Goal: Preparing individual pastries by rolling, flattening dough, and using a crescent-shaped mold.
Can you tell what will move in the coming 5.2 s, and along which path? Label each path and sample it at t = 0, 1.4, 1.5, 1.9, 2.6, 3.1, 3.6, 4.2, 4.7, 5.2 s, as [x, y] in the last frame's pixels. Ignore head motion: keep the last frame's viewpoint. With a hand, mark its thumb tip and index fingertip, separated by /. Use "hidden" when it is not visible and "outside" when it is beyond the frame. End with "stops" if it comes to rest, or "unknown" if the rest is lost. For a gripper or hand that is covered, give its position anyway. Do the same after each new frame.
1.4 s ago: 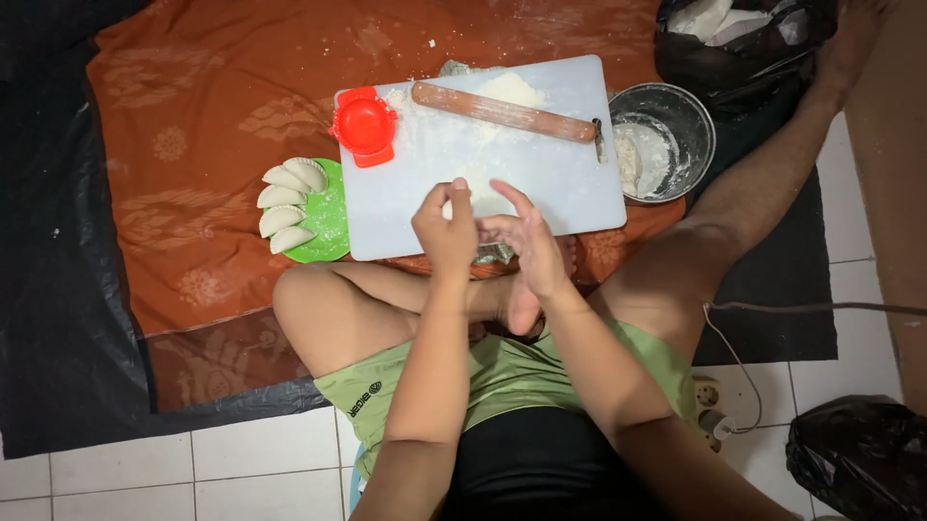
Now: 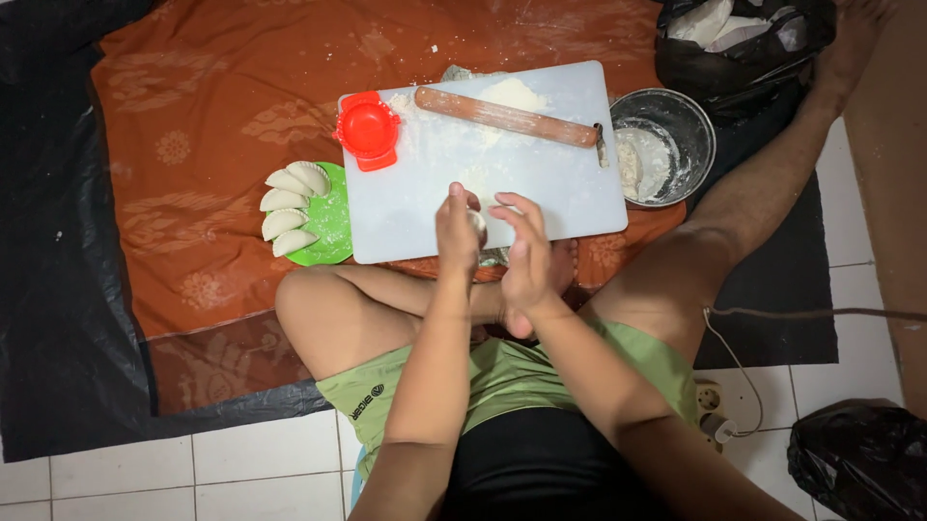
wooden rolling pin: [507, 117] [507, 117] [507, 117] [507, 117] [490, 170] [428, 141] stops
piece of white dough: [477, 226] [476, 201] [471, 201] [482, 199] [482, 199] [490, 178] [493, 177] [497, 175] [537, 150] [576, 126]
left hand: [453, 185]/[483, 208] [395, 192]/[423, 193] [401, 192]/[422, 192] [416, 197]/[421, 192] [445, 198]/[425, 169] [433, 201]/[418, 219] stops
right hand: [525, 242]/[487, 210] [477, 221]/[476, 199] [472, 210]/[469, 195] [461, 239]/[455, 207] [540, 180]/[531, 151] [494, 185]/[483, 169] [511, 194]/[495, 185] [502, 187]/[496, 164] [501, 161]/[492, 140] [564, 131]/[575, 113]

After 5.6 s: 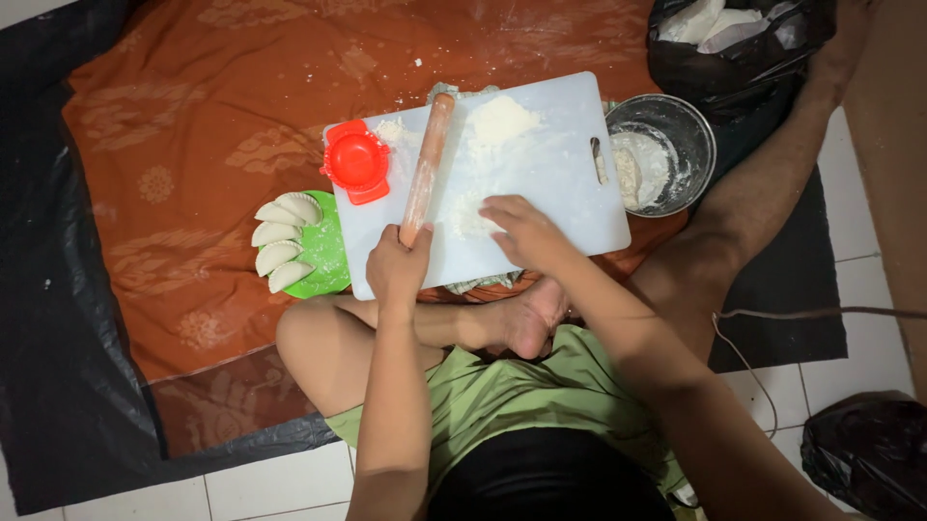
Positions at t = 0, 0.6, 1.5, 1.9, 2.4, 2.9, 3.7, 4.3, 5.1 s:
right hand: [493, 230]/[482, 209] [491, 208]/[479, 194] [491, 190]/[482, 187] [475, 203]/[482, 194] [482, 241]/[478, 205] [441, 139]/[451, 96] [466, 209]/[464, 169] [502, 207]/[496, 194] [508, 204]/[495, 200]

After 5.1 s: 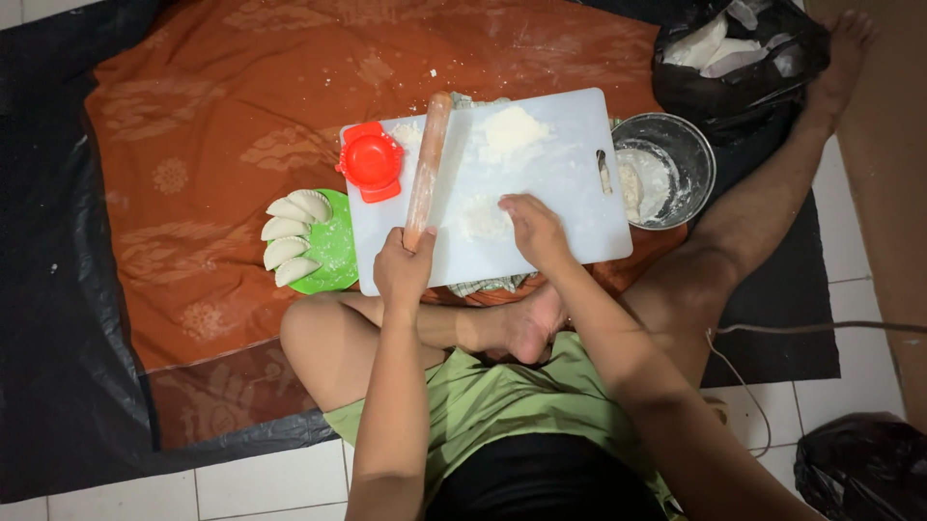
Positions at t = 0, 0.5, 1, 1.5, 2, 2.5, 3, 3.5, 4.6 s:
wooden rolling pin: [426, 175] [438, 179] [439, 178] [437, 178] [430, 178] [434, 178] [515, 219] [518, 214] [521, 207]
left hand: [430, 232]/[418, 247] [434, 236]/[417, 250] [434, 235]/[420, 249] [435, 238]/[419, 252] [430, 236]/[418, 249] [431, 236]/[418, 248] [502, 218]/[467, 177] [497, 196]/[455, 160] [493, 168]/[453, 145]
right hand: [511, 210]/[499, 205] [485, 213]/[489, 180] [491, 227]/[507, 162] [500, 231]/[498, 203] [495, 211]/[496, 213] [494, 228]/[498, 228] [548, 191]/[555, 167] [547, 180]/[554, 152] [552, 159]/[559, 141]

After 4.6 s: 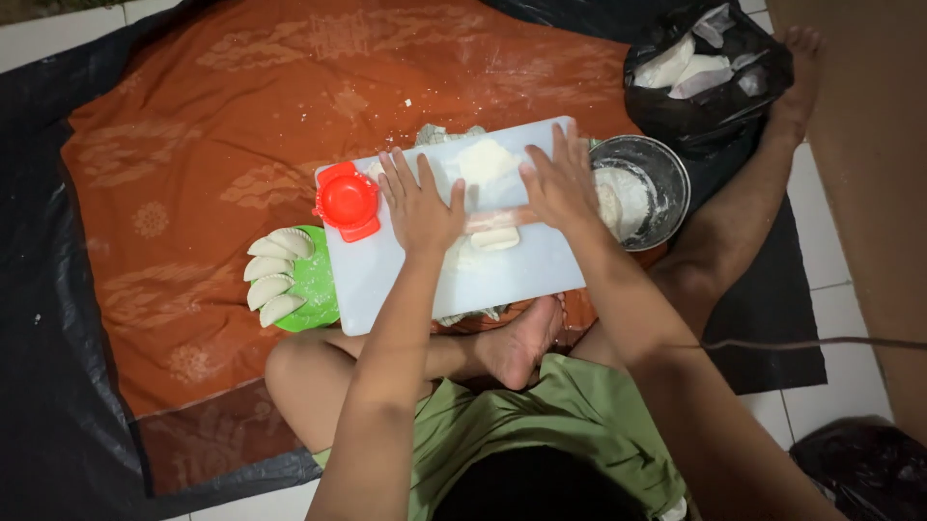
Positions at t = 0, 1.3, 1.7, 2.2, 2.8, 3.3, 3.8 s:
wooden rolling pin: [494, 219] [522, 208] [561, 181] [503, 245] [493, 236] stops
left hand: [463, 182]/[421, 159] [506, 270]/[495, 245] [467, 232]/[474, 227] [467, 217]/[429, 190] [458, 202]/[417, 173] [474, 224]/[430, 195] [481, 236]/[442, 210]
right hand: [522, 169]/[529, 150] [564, 228]/[568, 209] [587, 230]/[605, 197] [531, 236]/[530, 190] [528, 197]/[539, 162] [520, 201]/[532, 165] [523, 225]/[534, 190]

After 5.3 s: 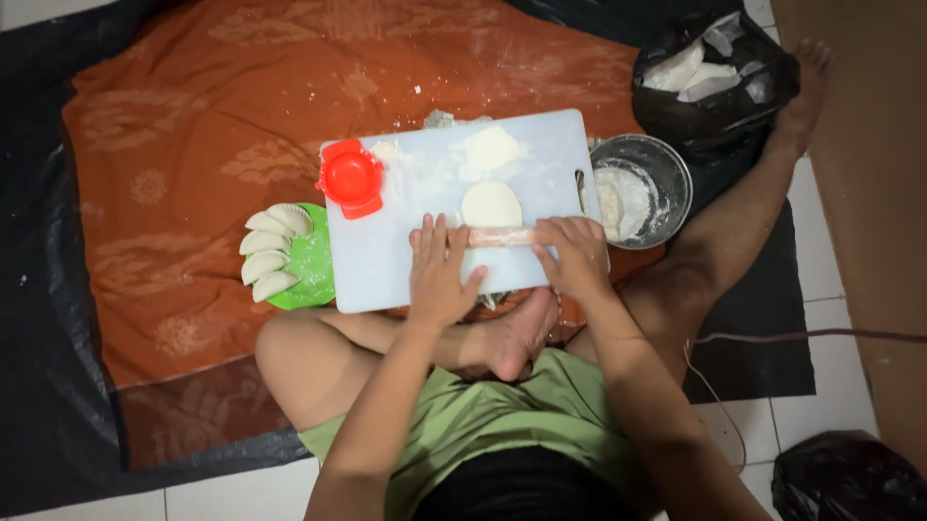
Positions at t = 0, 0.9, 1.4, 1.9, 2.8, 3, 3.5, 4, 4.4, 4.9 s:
wooden rolling pin: [501, 237] [569, 175] [514, 218] [484, 212] [490, 233] [489, 211] [492, 238] [490, 222] [490, 187] [491, 221]
piece of white dough: [491, 210] [497, 213] [480, 237] [479, 219] stops
left hand: [485, 268]/[465, 229] [486, 207]/[481, 200] [482, 247]/[473, 224] [455, 170]/[432, 150] [475, 234]/[441, 194] [472, 190]/[425, 137] [477, 258]/[438, 198] [474, 224]/[443, 174] [458, 145]/[426, 104] [468, 218]/[440, 174]
right hand: [532, 247]/[534, 227] [576, 224]/[602, 210] [548, 237]/[550, 228] [506, 164]/[523, 121] [512, 222]/[525, 177] [512, 173]/[528, 127] [514, 242]/[522, 197] [518, 198]/[531, 163] [518, 123]/[532, 99] [513, 206]/[529, 167]

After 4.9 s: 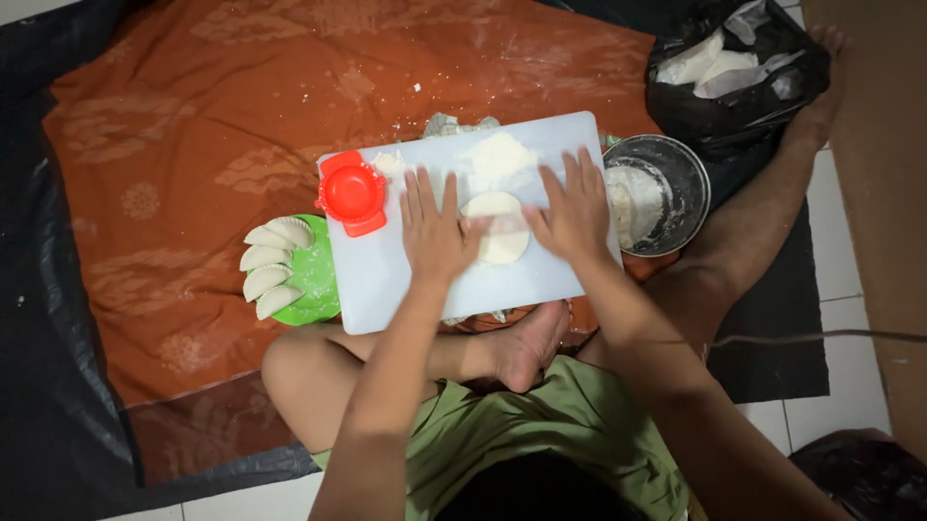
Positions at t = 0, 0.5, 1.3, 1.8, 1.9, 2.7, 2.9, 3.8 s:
wooden rolling pin: [503, 223] [497, 229] [606, 157] [617, 167] [609, 167] [501, 203] [509, 236] [508, 214]
piece of white dough: [494, 227] [494, 227] [496, 198] [523, 212] [527, 219] [501, 219] stops
left hand: [479, 220]/[451, 176] [477, 235]/[441, 199] [514, 233]/[523, 217] [511, 204]/[513, 182] [493, 208]/[492, 184] [463, 157]/[438, 131] [478, 229]/[455, 192] [486, 182]/[444, 143]
right hand: [526, 207]/[542, 167] [528, 216]/[541, 186] [610, 217]/[636, 197] [614, 230]/[637, 212] [609, 228]/[629, 209] [533, 155]/[542, 129] [541, 228]/[546, 193] [546, 178]/[550, 141]

